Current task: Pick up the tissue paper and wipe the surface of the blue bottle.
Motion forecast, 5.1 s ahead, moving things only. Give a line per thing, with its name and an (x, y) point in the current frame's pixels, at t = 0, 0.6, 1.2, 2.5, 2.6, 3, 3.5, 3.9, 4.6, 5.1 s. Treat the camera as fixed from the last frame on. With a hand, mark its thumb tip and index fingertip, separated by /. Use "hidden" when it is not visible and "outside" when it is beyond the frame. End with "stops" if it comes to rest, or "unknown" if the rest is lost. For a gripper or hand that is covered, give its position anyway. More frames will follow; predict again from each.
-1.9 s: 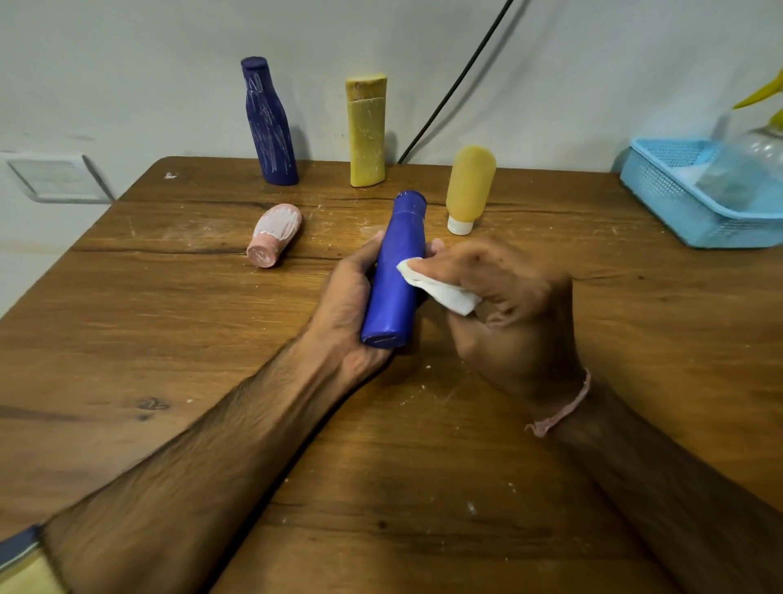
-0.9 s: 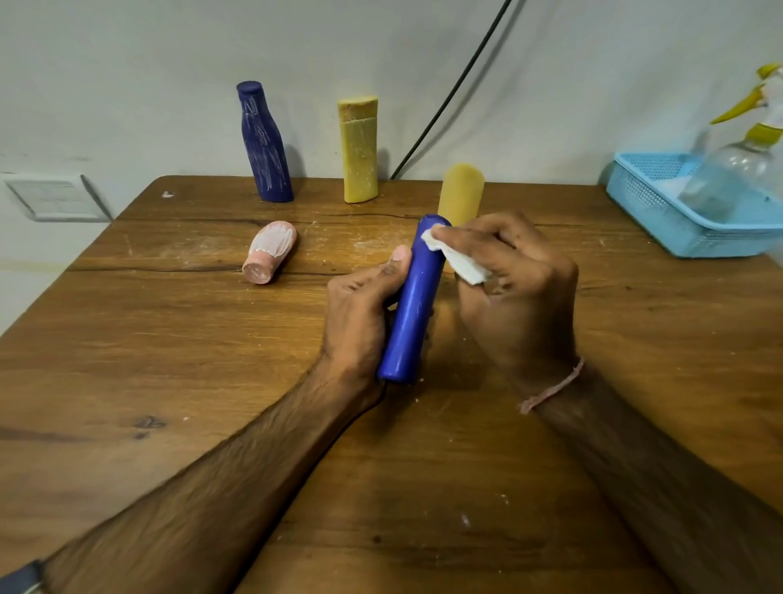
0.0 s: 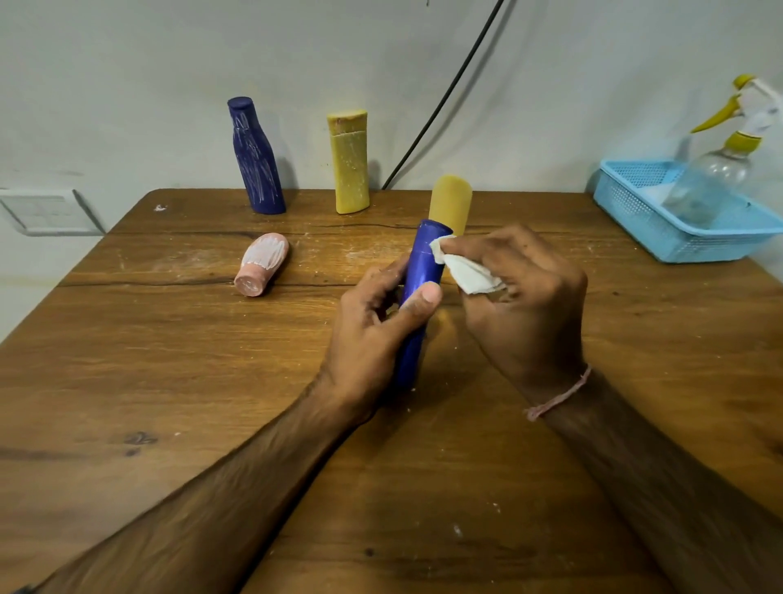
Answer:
smooth blue bottle: (418, 291) (413, 291) (412, 281) (418, 283) (426, 282) (409, 302) (396, 287) (393, 283) (394, 281) (409, 291)
white tissue paper: (467, 272) (454, 266) (450, 269) (460, 281) (474, 262) (447, 289) (421, 319) (423, 309) (423, 321) (456, 274)
left hand: (437, 293)/(428, 261) (432, 304)/(401, 230) (401, 315)/(394, 236) (424, 285)/(412, 259) (418, 281)/(416, 264) (374, 251)/(412, 268) (393, 260)/(406, 265) (384, 255)/(408, 265) (379, 254)/(415, 266) (396, 251)/(426, 269)
right hand: (458, 260)/(453, 231) (447, 260)/(450, 225) (446, 264)/(450, 226) (450, 264)/(445, 233) (460, 258)/(456, 225) (430, 299)/(420, 259) (420, 305)/(401, 293) (426, 300)/(404, 286) (429, 306)/(412, 293) (455, 264)/(449, 238)

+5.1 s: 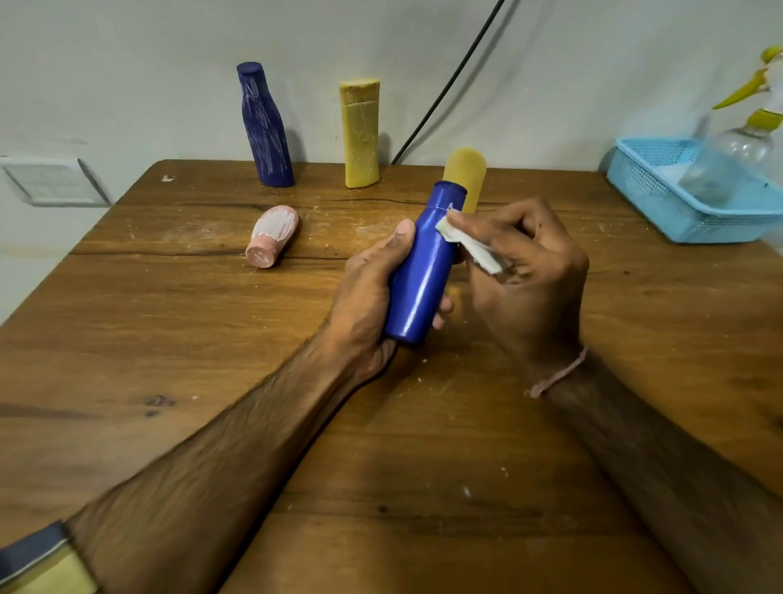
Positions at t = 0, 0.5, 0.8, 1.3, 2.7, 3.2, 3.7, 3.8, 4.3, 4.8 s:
smooth blue bottle: (423, 265) (421, 268) (413, 264) (424, 271) (384, 252) (378, 241) (372, 231) (384, 245) (371, 229) (381, 234)
white tissue paper: (472, 247) (455, 268) (455, 252) (466, 238) hidden (370, 299) (354, 274) (369, 305) (368, 271) (382, 258)
left hand: (412, 224)/(441, 242) (417, 227)/(443, 250) (404, 225)/(438, 252) (423, 233)/(434, 248) (370, 219)/(423, 237) unknown
right hand: (471, 238)/(467, 211) (465, 242)/(456, 217) (460, 251)/(451, 213) (465, 239)/(468, 205) unknown

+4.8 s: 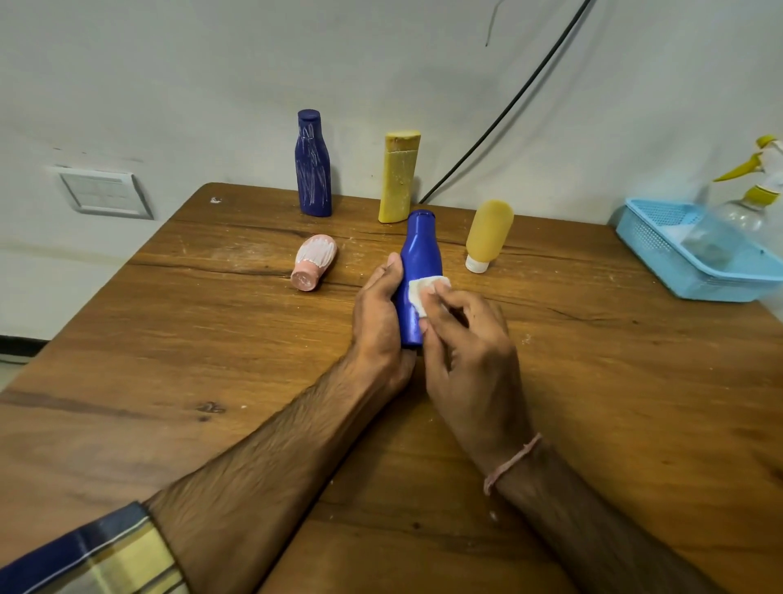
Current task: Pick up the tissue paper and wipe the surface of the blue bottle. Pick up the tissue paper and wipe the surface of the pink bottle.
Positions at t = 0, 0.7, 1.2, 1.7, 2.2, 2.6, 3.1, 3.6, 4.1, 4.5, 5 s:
smooth blue bottle: (420, 269) (423, 274) (418, 271) (420, 264) (421, 279) (494, 261) (568, 248) (571, 255) stops
white tissue paper: (423, 291) (434, 291) (427, 285) (412, 287) (433, 324) (556, 320) (594, 312) (588, 317) (547, 321) (545, 320) (529, 316)
small pink bottle: (313, 261) (313, 261) (313, 261) (313, 261) (313, 261) (313, 261) (313, 261) (313, 261) (313, 254) (380, 274) (439, 314)
left hand: (405, 253)/(423, 268) (404, 261)/(421, 267) (392, 247)/(427, 268) (404, 253)/(440, 269) (393, 252)/(424, 259) (503, 272)/(489, 240) (572, 280)/(557, 256) (512, 307)/(502, 286) (328, 272)/(290, 260) (381, 247)/(374, 230) (456, 265)/(461, 266)
right hand: (432, 322)/(435, 283) (450, 316)/(452, 279) (437, 309)/(447, 274) (439, 298)/(428, 264) (450, 338)/(442, 317) (562, 313)/(564, 298) (613, 306)/(612, 298) (602, 306)/(598, 301) (565, 306)/(554, 297) (559, 306)/(553, 296) (522, 312)/(528, 297)

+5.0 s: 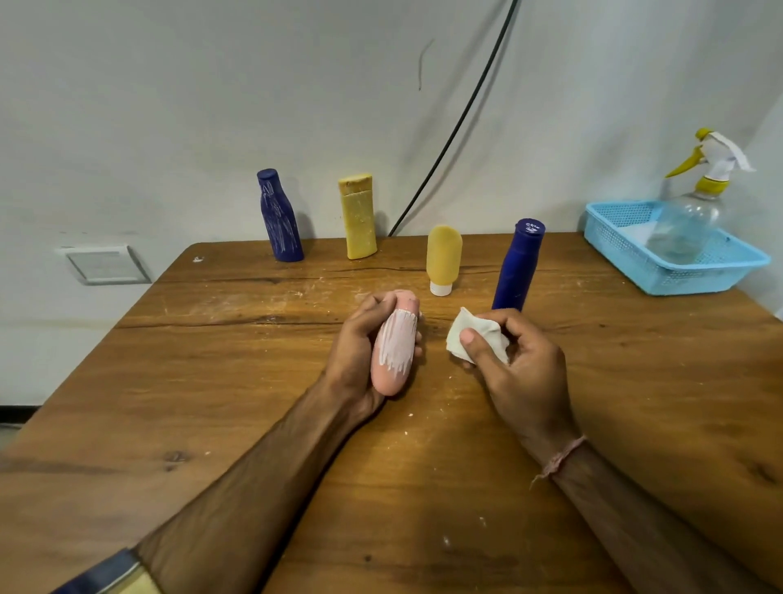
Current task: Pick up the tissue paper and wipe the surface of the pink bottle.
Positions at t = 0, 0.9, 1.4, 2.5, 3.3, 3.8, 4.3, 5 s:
white tissue paper: (475, 336) (408, 361) (396, 369) (389, 372) (420, 321) (423, 341) (409, 346) (407, 322)
small pink bottle: (395, 343) (395, 336) (395, 333) (393, 325) (390, 340) (392, 329) (390, 335) (395, 334)
left hand: (399, 295)/(408, 295) (384, 302)/(399, 295) (389, 299)/(403, 293) (394, 290)/(408, 301) (403, 294)/(406, 297) (375, 294)/(409, 290) (389, 298)/(398, 280) (397, 298)/(408, 284)
right hand: (466, 332)/(472, 317) (404, 361)/(396, 347) (410, 360)/(391, 348) (400, 370)/(381, 353) (419, 319)/(411, 297) (425, 337)/(406, 317) (408, 348)/(397, 321) (412, 308)/(422, 298)

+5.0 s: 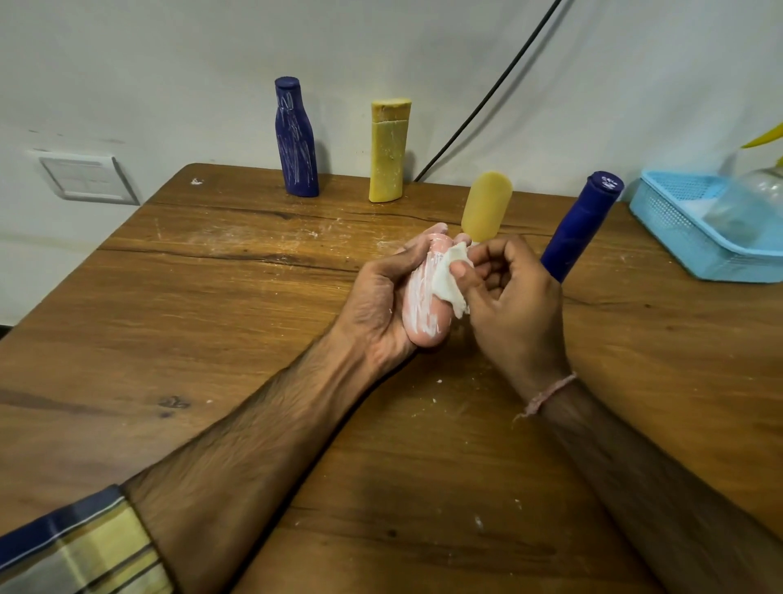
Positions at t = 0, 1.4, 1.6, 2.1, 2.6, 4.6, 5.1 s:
white tissue paper: (449, 279) (399, 311) (407, 315) (407, 294) (432, 268) (495, 227) (459, 274)
small pink bottle: (426, 291) (423, 284) (423, 287) (427, 305) (434, 314) hidden hidden
left hand: (437, 250)/(450, 235) (426, 257)/(445, 242) (425, 254)/(444, 239) (431, 262)/(452, 238) (436, 266)/(459, 238) unknown
right hand: (456, 263)/(470, 253) (422, 312)/(417, 298) (426, 315)/(425, 302) (429, 298)/(429, 282) (449, 274)/(454, 258) (503, 228)/(509, 209) (481, 262)/(476, 245)

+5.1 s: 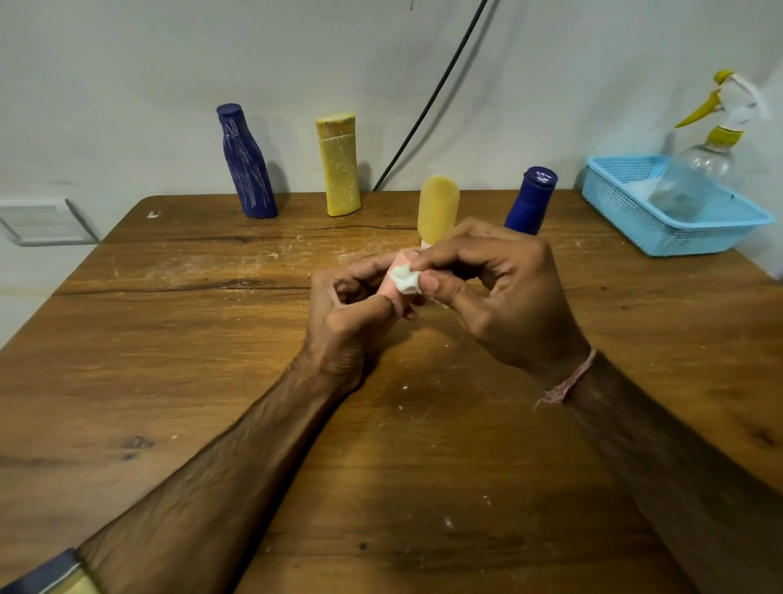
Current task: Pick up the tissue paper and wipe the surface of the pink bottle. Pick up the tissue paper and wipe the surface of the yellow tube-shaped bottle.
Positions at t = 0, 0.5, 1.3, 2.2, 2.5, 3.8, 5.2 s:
white tissue paper: (405, 279) (429, 291) (442, 312) (443, 314) (441, 313) (354, 332) (376, 290)
small pink bottle: hidden (388, 263) (401, 215) (397, 203) stops
tall flat yellow bottle: (339, 164) (339, 164) (339, 164) (339, 164) (340, 162) (365, 268) (397, 276)
right hand: (425, 266)/(418, 249) (437, 287)/(433, 274) (447, 307)/(444, 298) (445, 307)/(444, 298) (445, 308)/(442, 301) (378, 325)/(384, 316) (405, 289)/(417, 287)

